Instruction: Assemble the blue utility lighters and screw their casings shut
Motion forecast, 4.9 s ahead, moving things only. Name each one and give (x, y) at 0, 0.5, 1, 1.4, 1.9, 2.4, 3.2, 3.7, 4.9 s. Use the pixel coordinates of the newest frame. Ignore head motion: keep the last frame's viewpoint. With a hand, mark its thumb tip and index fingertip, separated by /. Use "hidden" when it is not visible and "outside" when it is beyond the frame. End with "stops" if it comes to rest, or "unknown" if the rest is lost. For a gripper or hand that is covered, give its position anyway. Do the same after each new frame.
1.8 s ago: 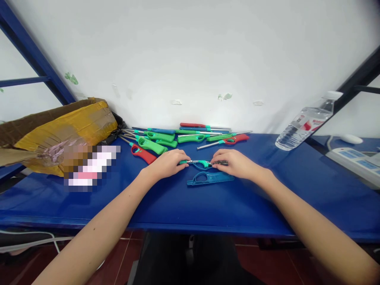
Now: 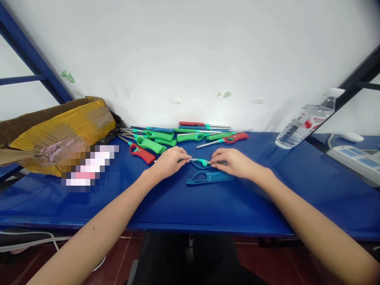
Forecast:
left hand: (188, 160)/(193, 160) (189, 161)/(192, 161) (189, 163)/(191, 162) (190, 162)/(196, 161) (189, 162)/(195, 163) (190, 162)/(196, 162) (194, 164)/(198, 162) stops

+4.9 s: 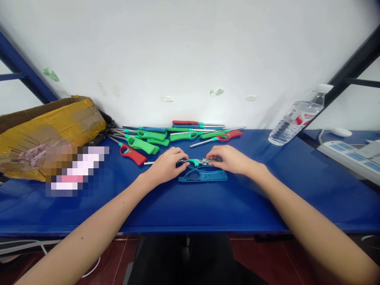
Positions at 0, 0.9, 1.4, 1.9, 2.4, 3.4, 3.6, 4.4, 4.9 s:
left hand: (188, 163)/(189, 162) (200, 159)/(203, 161) (200, 160)/(203, 162) (200, 170)/(201, 163) (201, 168)/(202, 164) (193, 169)/(191, 163) (193, 169)/(190, 162) (192, 166)/(190, 157) (192, 167)/(191, 161)

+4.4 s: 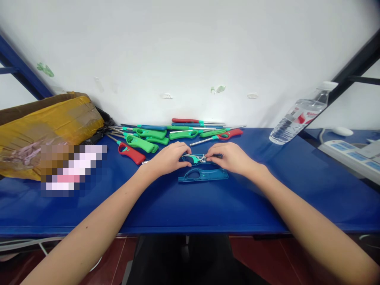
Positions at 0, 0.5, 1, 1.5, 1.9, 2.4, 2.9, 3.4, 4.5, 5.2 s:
left hand: (191, 165)/(190, 156) (192, 166)/(190, 160) (182, 160)/(187, 158) (179, 161)/(185, 161) (180, 162)/(183, 162) (180, 162)/(184, 161) (179, 165)/(184, 158) (174, 163)/(183, 158) (178, 165)/(183, 163) (179, 164)/(182, 162)

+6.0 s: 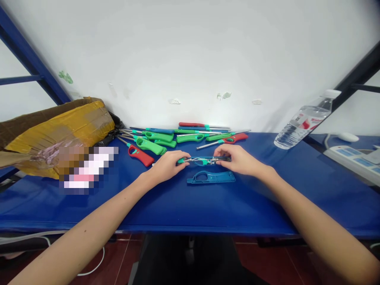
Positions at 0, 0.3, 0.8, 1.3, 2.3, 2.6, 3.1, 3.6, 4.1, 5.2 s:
left hand: (188, 163)/(191, 159) (188, 161)/(192, 159) (188, 163)/(192, 158) (189, 161)/(192, 160) (186, 161)/(190, 162) (187, 162)/(191, 162) (187, 163)/(192, 163) (188, 162)/(191, 163) (189, 164)/(193, 164) (189, 166)/(190, 168)
right hand: (218, 162)/(216, 160) (218, 163)/(215, 160) (219, 163)/(215, 161) (218, 163)/(214, 161) (215, 164)/(209, 163) (214, 164)/(208, 164) (216, 164)/(210, 164) stops

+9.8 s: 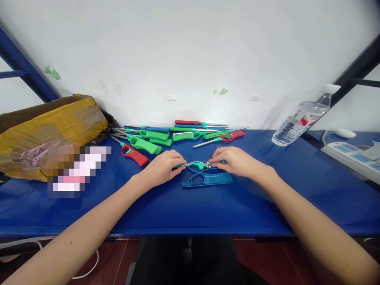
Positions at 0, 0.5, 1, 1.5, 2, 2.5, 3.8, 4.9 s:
left hand: (184, 167)/(187, 166) (184, 167)/(187, 167) (185, 167)/(187, 167) (185, 163)/(185, 164) (184, 163)/(184, 164) (185, 164)/(185, 165) (204, 161)/(206, 163) (203, 173)/(205, 167)

